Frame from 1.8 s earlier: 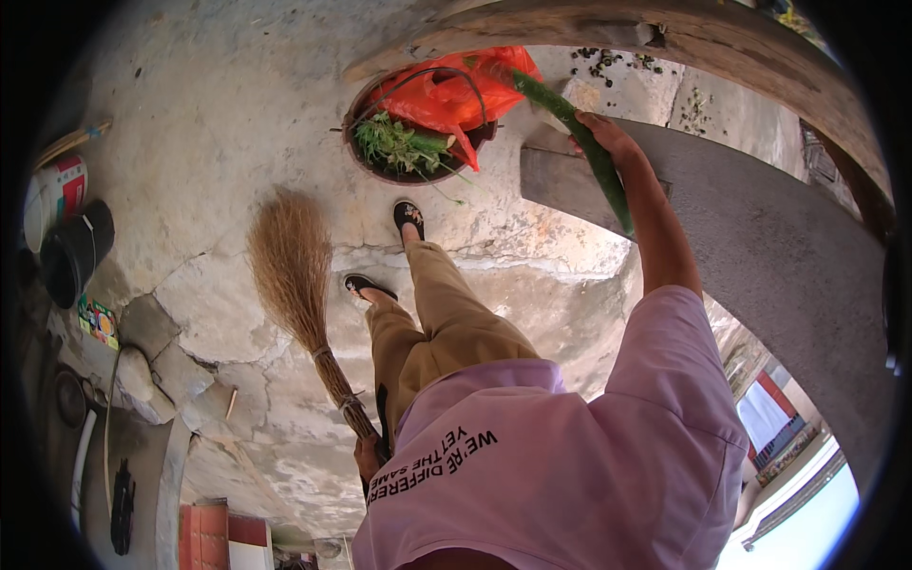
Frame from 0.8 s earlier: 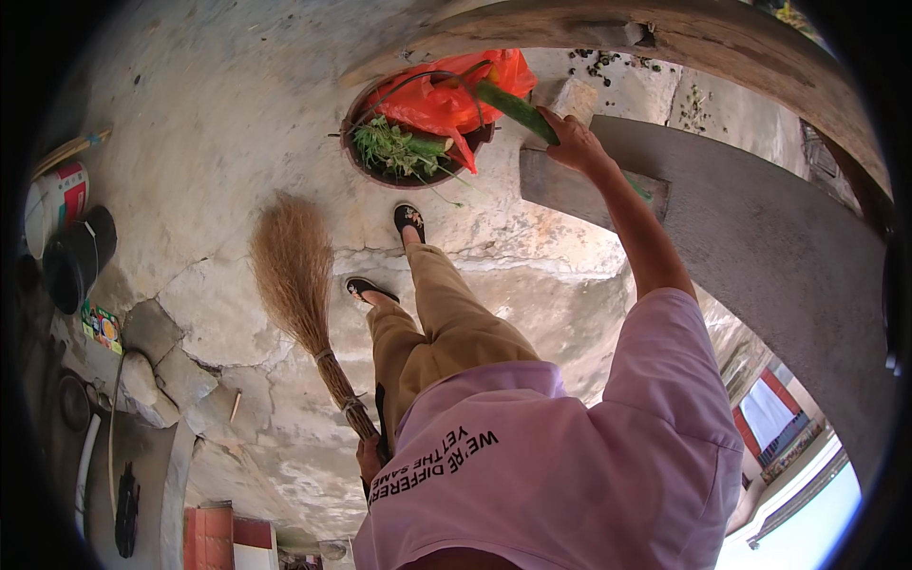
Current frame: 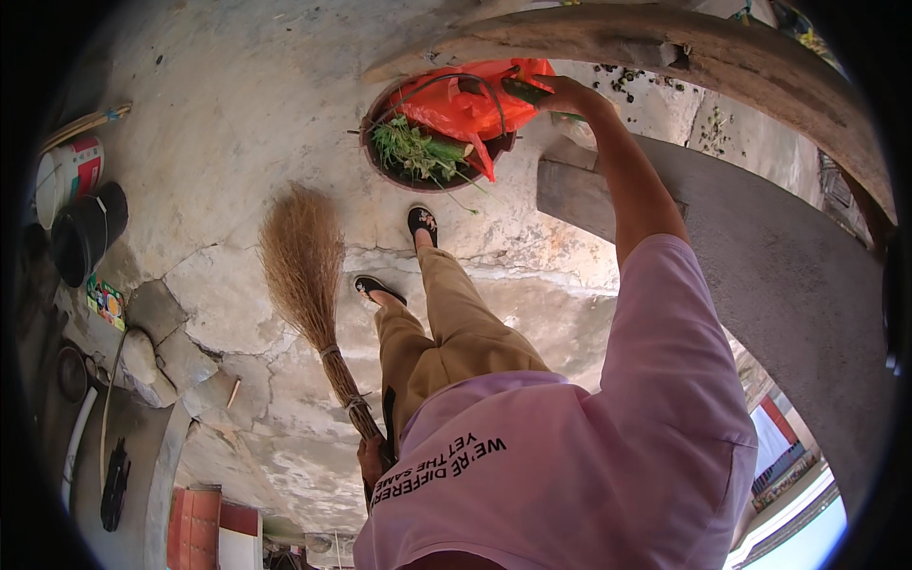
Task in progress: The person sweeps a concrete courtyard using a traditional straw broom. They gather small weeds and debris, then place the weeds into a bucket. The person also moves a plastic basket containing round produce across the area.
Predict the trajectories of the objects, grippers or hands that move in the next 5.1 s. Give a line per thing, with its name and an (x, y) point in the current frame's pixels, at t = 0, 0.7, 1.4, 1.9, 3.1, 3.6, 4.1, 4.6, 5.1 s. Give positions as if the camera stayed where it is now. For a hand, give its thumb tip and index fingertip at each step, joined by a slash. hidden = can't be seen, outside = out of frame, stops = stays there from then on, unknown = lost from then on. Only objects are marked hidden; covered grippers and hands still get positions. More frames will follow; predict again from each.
straw broom: (326, 341) (327, 340) (329, 351) (300, 381) (243, 410) (224, 412) (201, 406) (122, 415) hidden
long green gourd: (527, 91) (521, 101) (515, 110) stops
reddish-brown bucket with greens and red bag: (432, 135) (432, 135) (429, 136) (427, 145) (261, 204) (137, 244) (140, 264) stops
left hand: (376, 438)/(378, 440) (385, 433)/(388, 433) (397, 427)/(396, 417) (391, 445)/(391, 434) (302, 447)/(308, 439) (275, 442)/(283, 437) (237, 436)/(243, 431) (164, 456)/(169, 451) (41, 354)/(36, 341)
right hand: (538, 110)/(532, 78) (491, 92)/(487, 71) (443, 179)/(449, 171) (444, 168)/(454, 159) (228, 200)/(237, 196) (111, 268)/(114, 263) (109, 287)/(114, 282) (101, 300)/(100, 287) (79, 369)/(80, 342)

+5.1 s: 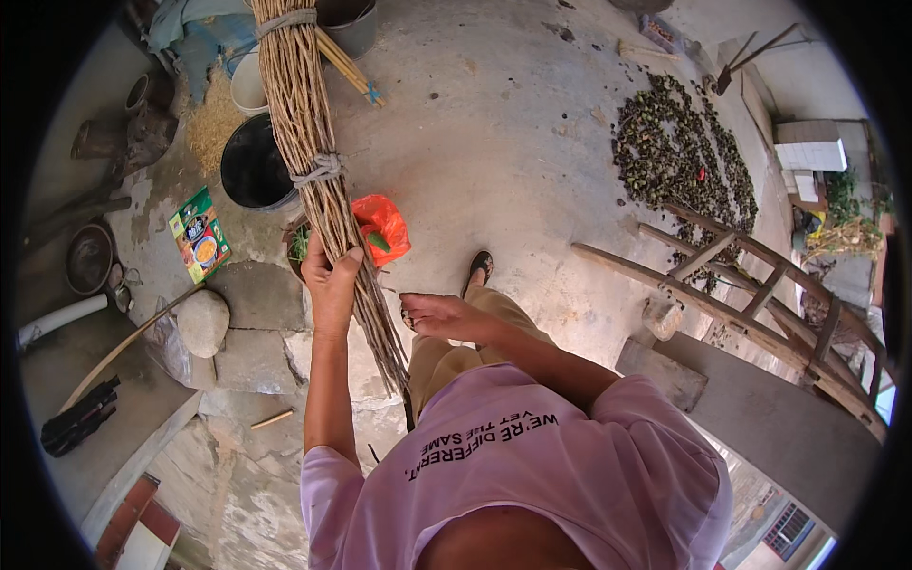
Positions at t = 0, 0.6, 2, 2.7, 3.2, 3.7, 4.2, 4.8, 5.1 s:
straw broom: (295, 78) (545, 36) (473, 56) (473, 23) (537, 4) outside outside outside outside
left hand: (357, 253)/(347, 227) (549, 108)/(545, 109) (502, 101)/(496, 109) (497, 58)/(495, 68) (554, 40)/(551, 49) outside outside outside outside/(545, 2)
right hand: (420, 327)/(405, 299) (576, 225)/(568, 197) (524, 139)/(521, 127) (512, 92)/(511, 79) (569, 51)/(565, 46) outside outside outside outside

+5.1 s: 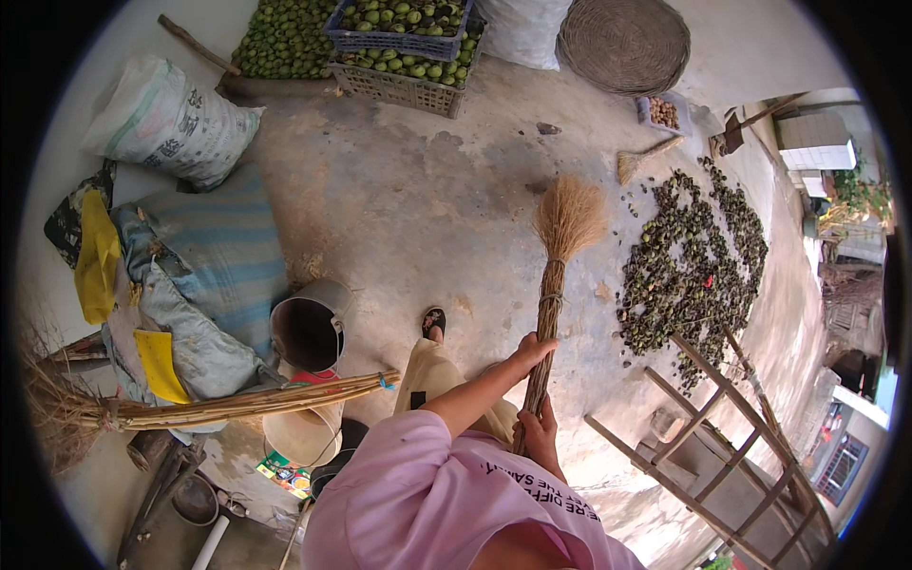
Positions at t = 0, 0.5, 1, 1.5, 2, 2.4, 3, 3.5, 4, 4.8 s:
straw broom: (551, 282) (408, 313) (599, 336) (521, 323) (659, 344) (597, 219) (657, 320) (681, 272) (737, 255) (783, 231)
left hand: (554, 340)/(546, 346) (442, 331)/(451, 339) (588, 381)/(578, 383) (536, 348)/(534, 354) (635, 384)/(623, 386) (589, 257)/(580, 264) (632, 361)/(619, 362) (661, 319)/(651, 322) (725, 299)/(714, 295) (775, 259)/(767, 252)
right hand: (524, 411)/(533, 393) (494, 402)/(486, 378) (569, 450)/(575, 429) (561, 418)/(556, 394) (610, 435)/(615, 421) (606, 325)/(603, 306) (616, 399)/(619, 392) (658, 377)/(659, 362) (728, 350)/(715, 343) (777, 237)/(781, 244)

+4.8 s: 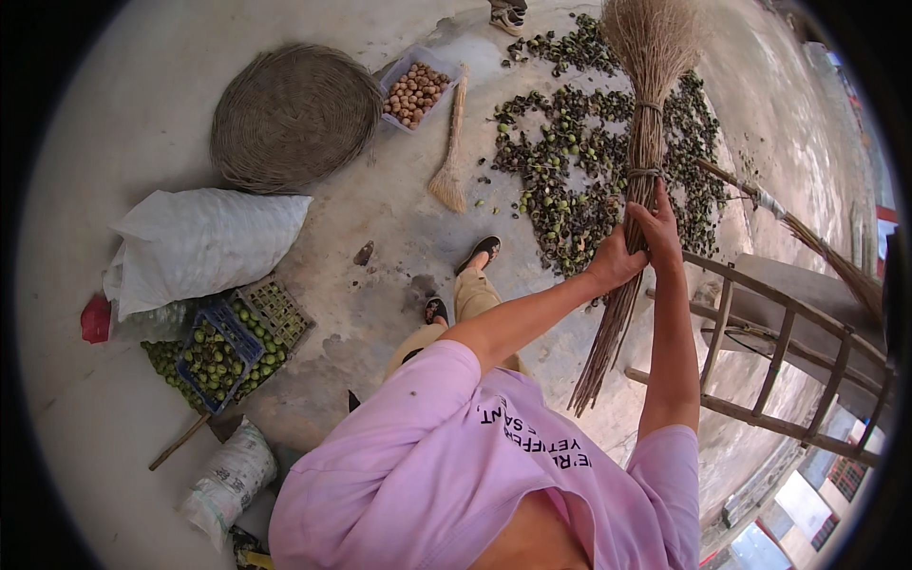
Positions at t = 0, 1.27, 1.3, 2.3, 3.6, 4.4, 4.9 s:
straw broom: (643, 164) (533, 178) (533, 179) (536, 183) (594, 215) (601, 361) (591, 434)
plastic basket of walnuts: (415, 91) (415, 91) (415, 91) (426, 95) (480, 115) (613, 206) (662, 302)
left hand: (647, 253)/(633, 235) (401, 131)/(393, 142) (400, 132)/(392, 142) (407, 122)/(405, 123) (414, 148)/(409, 145) (555, 178)/(547, 173) (642, 265)/(634, 261)
right hand: (632, 204)/(653, 179) (522, 225)/(539, 218) (522, 225)/(540, 218) (522, 224)/(538, 226) (587, 288)/(603, 268) (564, 409)/(577, 405) (564, 447)/(561, 452)

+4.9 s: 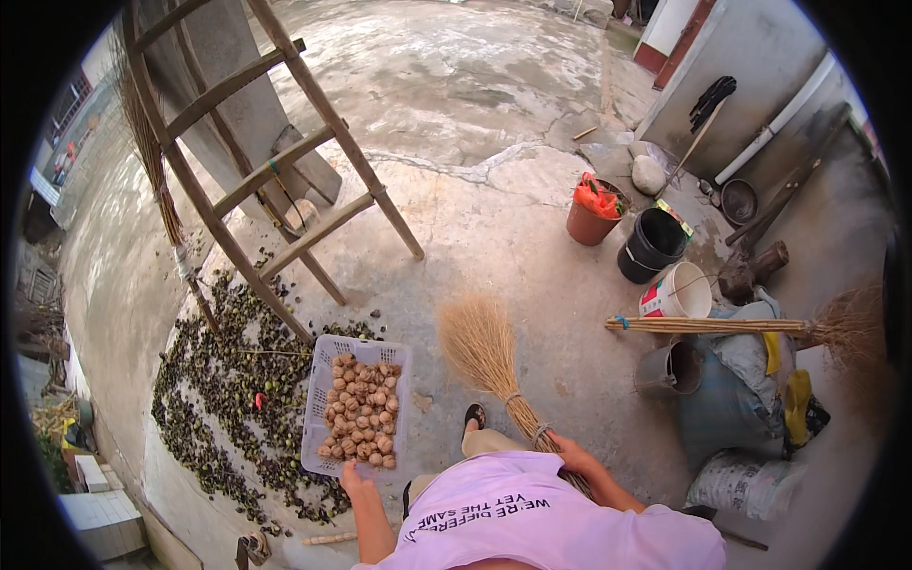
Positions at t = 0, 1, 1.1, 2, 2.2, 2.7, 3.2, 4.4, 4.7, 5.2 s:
straw broom: (519, 406) (518, 211) (514, 186) (500, 111) (505, 106) (515, 89) (510, 73) (517, 37) (521, 29) (513, 18)
plastic basket of walnuts: (359, 409) (439, 177) (431, 161) (411, 103) (416, 91) (424, 74) (432, 56) (458, 25) (462, 20) (462, 18)
left hand: (355, 459)/(354, 455) (412, 202)/(410, 206) (408, 180)/(405, 184) (397, 110)/(395, 117) (405, 101)/(402, 102) (416, 82)/(415, 80) (425, 60)/(425, 60) (453, 25)/(451, 28) (460, 20)/(457, 22) (460, 16)/(459, 19)
right hand: (544, 457)/(548, 430) (534, 247)/(537, 242) (531, 214)/(535, 208) (509, 122)/(514, 122) (511, 115)/(518, 118) (516, 96)/(523, 98) (509, 76)/(516, 80) (516, 36)/(523, 41) (523, 29)/(528, 32) (516, 18)/(519, 20)

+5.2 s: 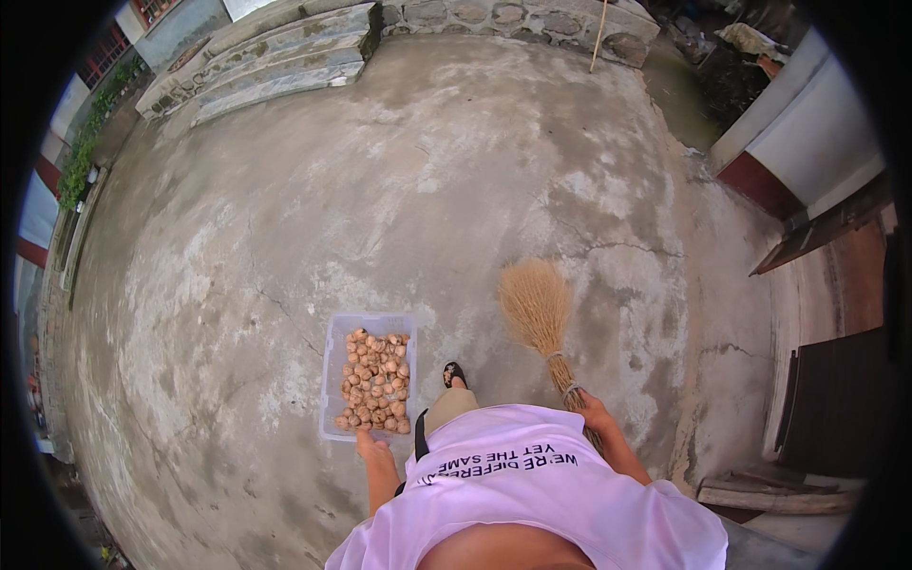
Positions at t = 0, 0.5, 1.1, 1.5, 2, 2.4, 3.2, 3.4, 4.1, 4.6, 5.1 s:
straw broom: (557, 362) (544, 255) (513, 146) (501, 111) (490, 55) (466, 35) (461, 20) (463, 18) (450, 5) stops
plastic basket of walnuts: (372, 378) (366, 255) (368, 173) (374, 109) (377, 80) (370, 62) (389, 13) (394, 2) outside outside outside
left hand: (366, 424)/(368, 422) (367, 300)/(363, 294) (366, 192)/(362, 200) (367, 117)/(364, 126) (374, 85)/(371, 92) (366, 64)/(365, 71) (381, 12)/(378, 17) (384, 1)/(381, 5) outside outside outside
right hand: (573, 412)/(580, 387) (563, 289)/(569, 279) (535, 168)/(540, 162) (517, 123)/(518, 129) (505, 61)/(508, 63) (476, 38)/(482, 41) (469, 20)/(471, 25) (469, 18)/(473, 23) outside/(449, 6) stops

